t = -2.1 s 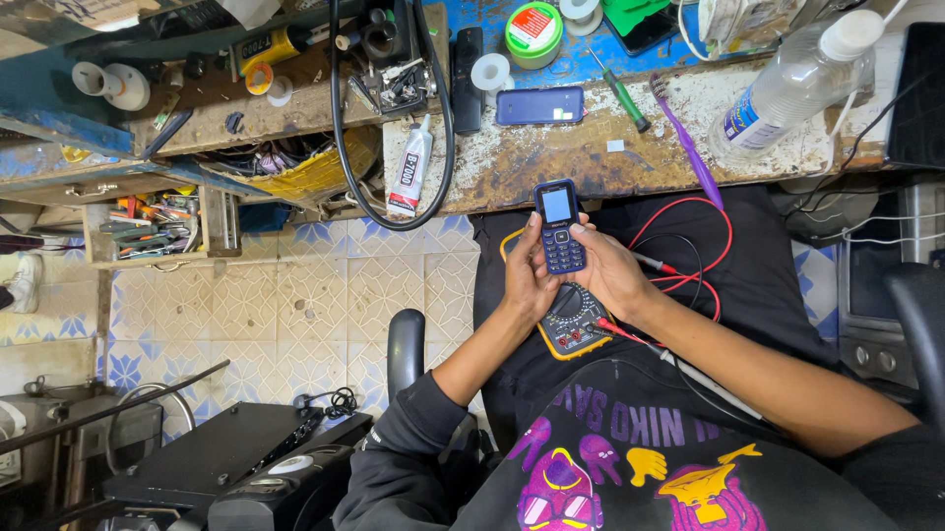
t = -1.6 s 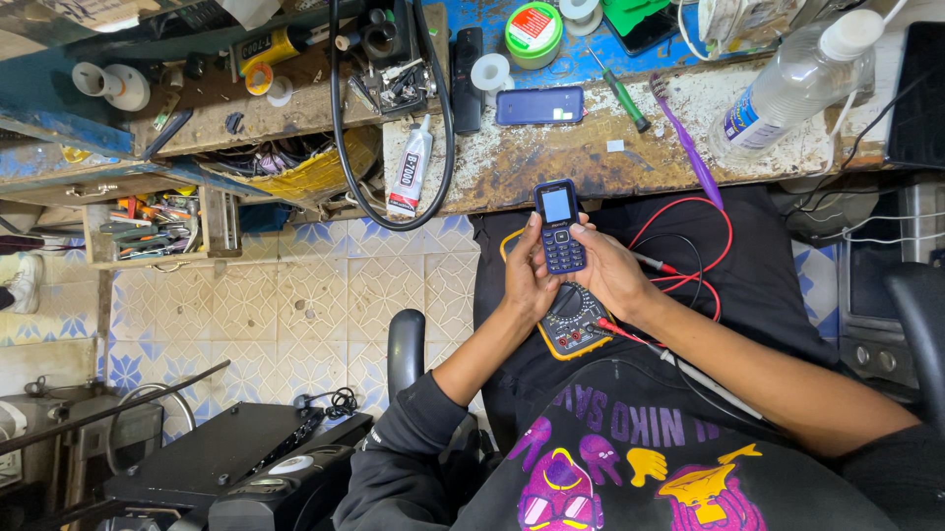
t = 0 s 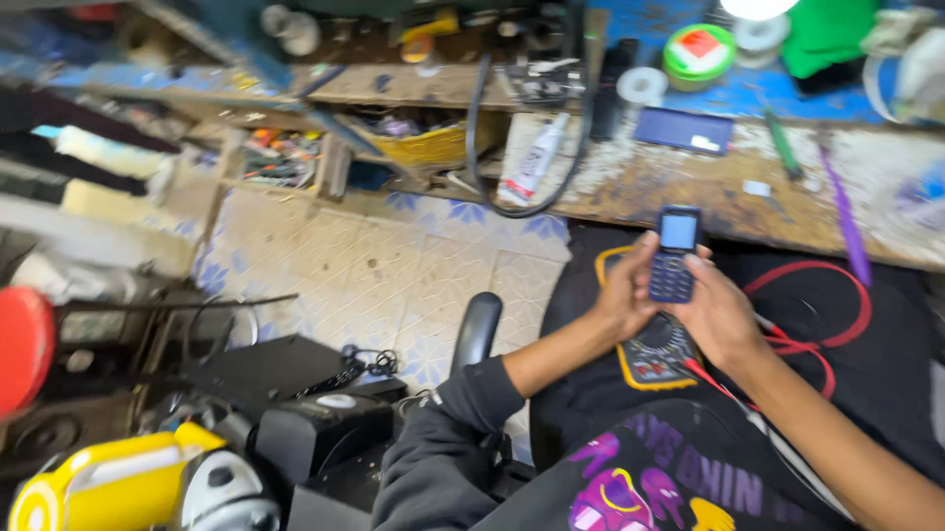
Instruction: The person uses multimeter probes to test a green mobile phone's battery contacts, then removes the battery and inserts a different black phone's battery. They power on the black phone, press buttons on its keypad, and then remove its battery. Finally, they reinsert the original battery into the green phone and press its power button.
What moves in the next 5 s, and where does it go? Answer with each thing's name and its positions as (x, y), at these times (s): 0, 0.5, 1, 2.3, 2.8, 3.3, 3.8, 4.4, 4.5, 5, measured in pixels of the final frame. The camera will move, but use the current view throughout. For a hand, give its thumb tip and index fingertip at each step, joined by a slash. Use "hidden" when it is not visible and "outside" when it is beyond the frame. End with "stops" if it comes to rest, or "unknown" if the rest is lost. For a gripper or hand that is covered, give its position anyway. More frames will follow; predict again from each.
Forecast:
right hand: (688, 264)/(670, 271) (688, 267)/(655, 261) (686, 267)/(654, 261) (698, 263)/(669, 275) (698, 263)/(667, 276) (696, 261)/(663, 275) (694, 264)/(665, 275) (686, 267)/(651, 263) stops

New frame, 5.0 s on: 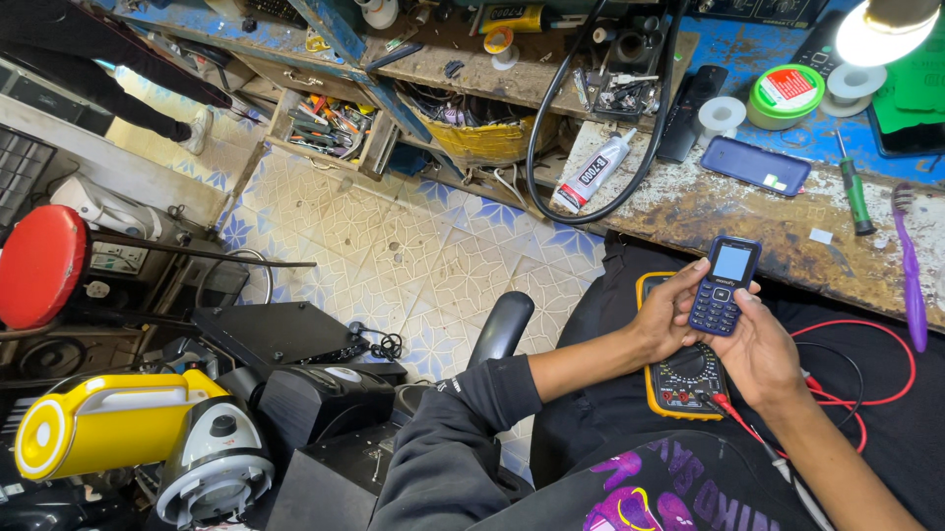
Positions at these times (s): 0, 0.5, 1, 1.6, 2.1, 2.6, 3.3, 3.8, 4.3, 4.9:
left hand: (709, 270)/(726, 284) (710, 270)/(730, 283) (725, 255)/(711, 285) (727, 256)/(717, 284) (730, 263)/(742, 267) (721, 266)/(751, 273) (715, 269)/(721, 278) (728, 255)/(730, 273) (729, 255)/(745, 275) (727, 255)/(736, 276)
right hand: (738, 302)/(701, 291) (738, 300)/(704, 288) (746, 298)/(712, 307) (747, 298)/(714, 306) (743, 310)/(718, 306) (742, 310)/(713, 305) (737, 309)/(709, 303) stops

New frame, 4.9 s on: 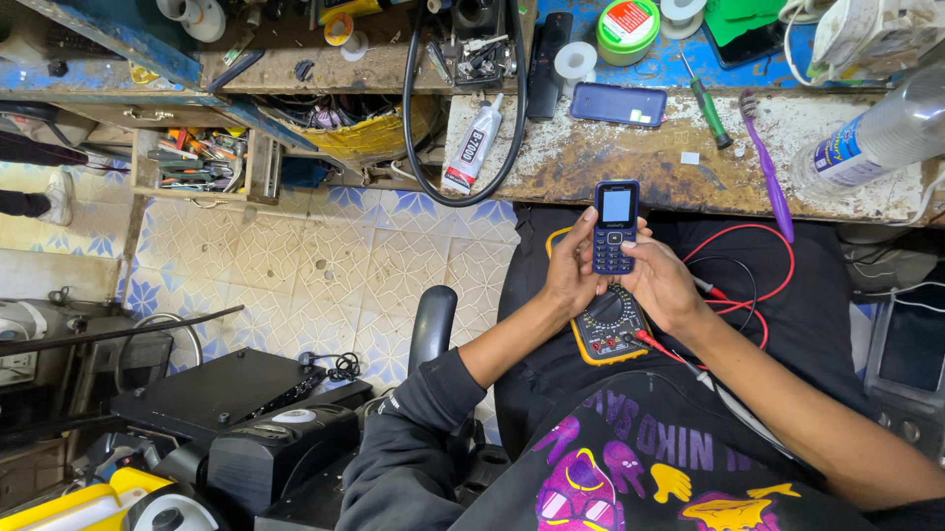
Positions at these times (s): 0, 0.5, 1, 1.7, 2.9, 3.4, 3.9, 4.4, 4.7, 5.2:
keypad phone with dark blue front and lime green back: (616, 227) (614, 228) (615, 228) (614, 227) (616, 225) (624, 219) (617, 211) (610, 205) (603, 203) (571, 184)
black phone battery: hidden hidden hidden hidden hidden hidden hidden (603, 226) (600, 217) (570, 199)
left hand: (599, 205)/(612, 223) (604, 201)/(608, 227) (605, 203)/(611, 227) (598, 197)/(607, 230) (598, 208)/(632, 215) (604, 219)/(624, 210) (621, 234)/(626, 196) (609, 227)/(622, 204) (602, 216)/(620, 212) (557, 189)/(592, 214)
right hand: (625, 252)/(598, 251) (627, 251)/(602, 252) (625, 250)/(598, 252) (625, 252)/(601, 254) (625, 249)/(602, 250) (628, 243)/(608, 229) (609, 273)/(625, 209) (604, 270)/(612, 221) (613, 226)/(611, 199) (580, 210)/(575, 187)

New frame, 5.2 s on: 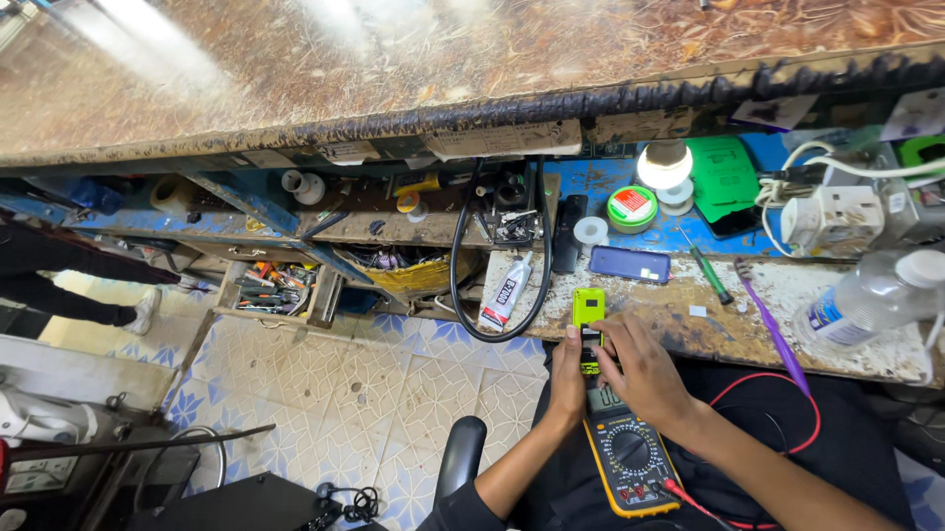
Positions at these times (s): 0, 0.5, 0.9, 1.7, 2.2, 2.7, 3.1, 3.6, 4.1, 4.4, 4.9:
keypad phone with dark blue front and lime green back: (589, 330) (615, 292) (593, 288) (572, 287) (575, 288) stops
black phone battery: (591, 342) (608, 314) (607, 305) (638, 297) stops
small SIM card: (645, 273) (645, 273) (645, 273) (645, 273) (645, 273) (648, 270) (646, 265) (645, 263) (644, 267) (644, 272) (627, 260)
left hand: (577, 334)/(609, 357) (599, 304)/(621, 331) (572, 287)/(615, 309) (554, 294)/(591, 279) (557, 294)/(595, 281) (560, 293)/(598, 283) stops
right hand: (598, 352)/(593, 333) (611, 300)/(632, 309) (619, 321)/(610, 290) (667, 315)/(646, 307) (658, 269)/(656, 259) (650, 282)/(646, 272) (646, 278)/(645, 263) (641, 274)/(640, 263) (647, 278)/(646, 266) (649, 280)/(647, 271) (630, 268)/(628, 256)

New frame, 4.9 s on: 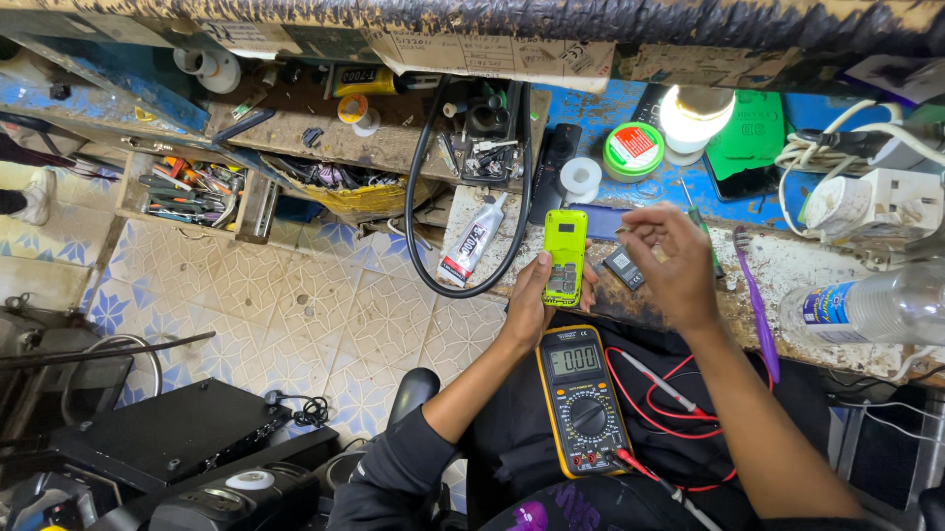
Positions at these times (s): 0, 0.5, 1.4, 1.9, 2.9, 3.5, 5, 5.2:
keypad phone with dark blue front and lime green back: (563, 258) (564, 258) (565, 257) (549, 256) (545, 259) (571, 276) stops
small SIM card: (623, 229) (586, 258) (574, 262) (596, 257) hidden hidden hidden hidden
left hand: (546, 263)/(590, 253) (548, 265)/(591, 264) (546, 263)/(587, 263) (536, 264)/(575, 249) (538, 264)/(537, 234) (570, 280)/(554, 255) (568, 274)/(565, 271) (577, 285)/(575, 277)
right hand: (627, 242)/(627, 227) (588, 269)/(583, 262) (580, 273)/(575, 265) (600, 270)/(594, 260) (635, 256)/(632, 250) (624, 255)/(619, 254) (619, 265)/(615, 226) (608, 279)/(603, 243)

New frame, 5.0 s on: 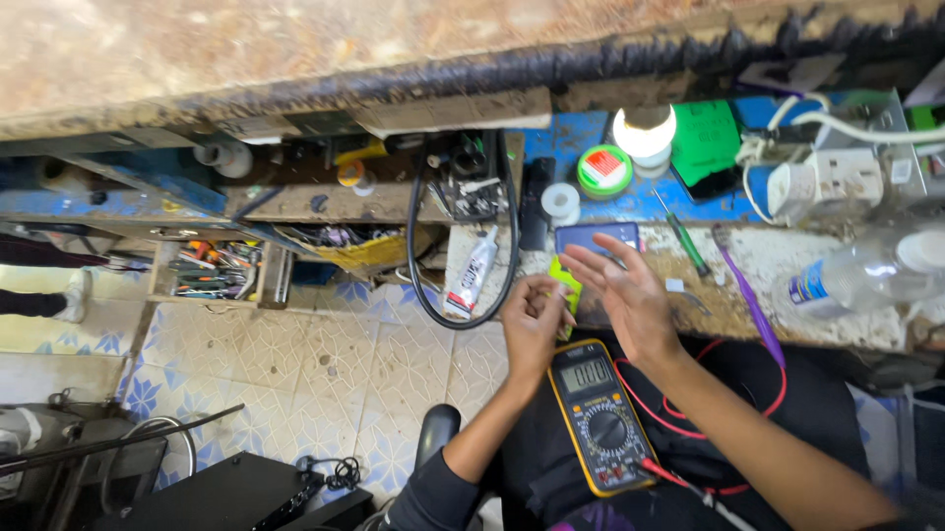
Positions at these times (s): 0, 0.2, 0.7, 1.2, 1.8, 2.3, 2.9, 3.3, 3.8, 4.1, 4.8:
left hand: (563, 295)/(560, 293) (573, 305)/(571, 298) (583, 308)/(582, 299) (585, 315)/(589, 310) (583, 315)/(584, 310) (571, 307)/(572, 301) (564, 302)/(565, 292) (562, 301)/(557, 291) (566, 300)/(567, 293) (571, 302)/(572, 296) (567, 304)/(566, 305)
right hand: (604, 278)/(597, 245) (596, 292)/(587, 261) (583, 308)/(568, 269) (585, 311)/(564, 278) (578, 308)/(565, 273) (583, 304)/(580, 294) (574, 305)/(575, 288) (577, 306)/(575, 292) (584, 299)/(580, 293) (584, 299)/(580, 293) (579, 306)/(574, 303)

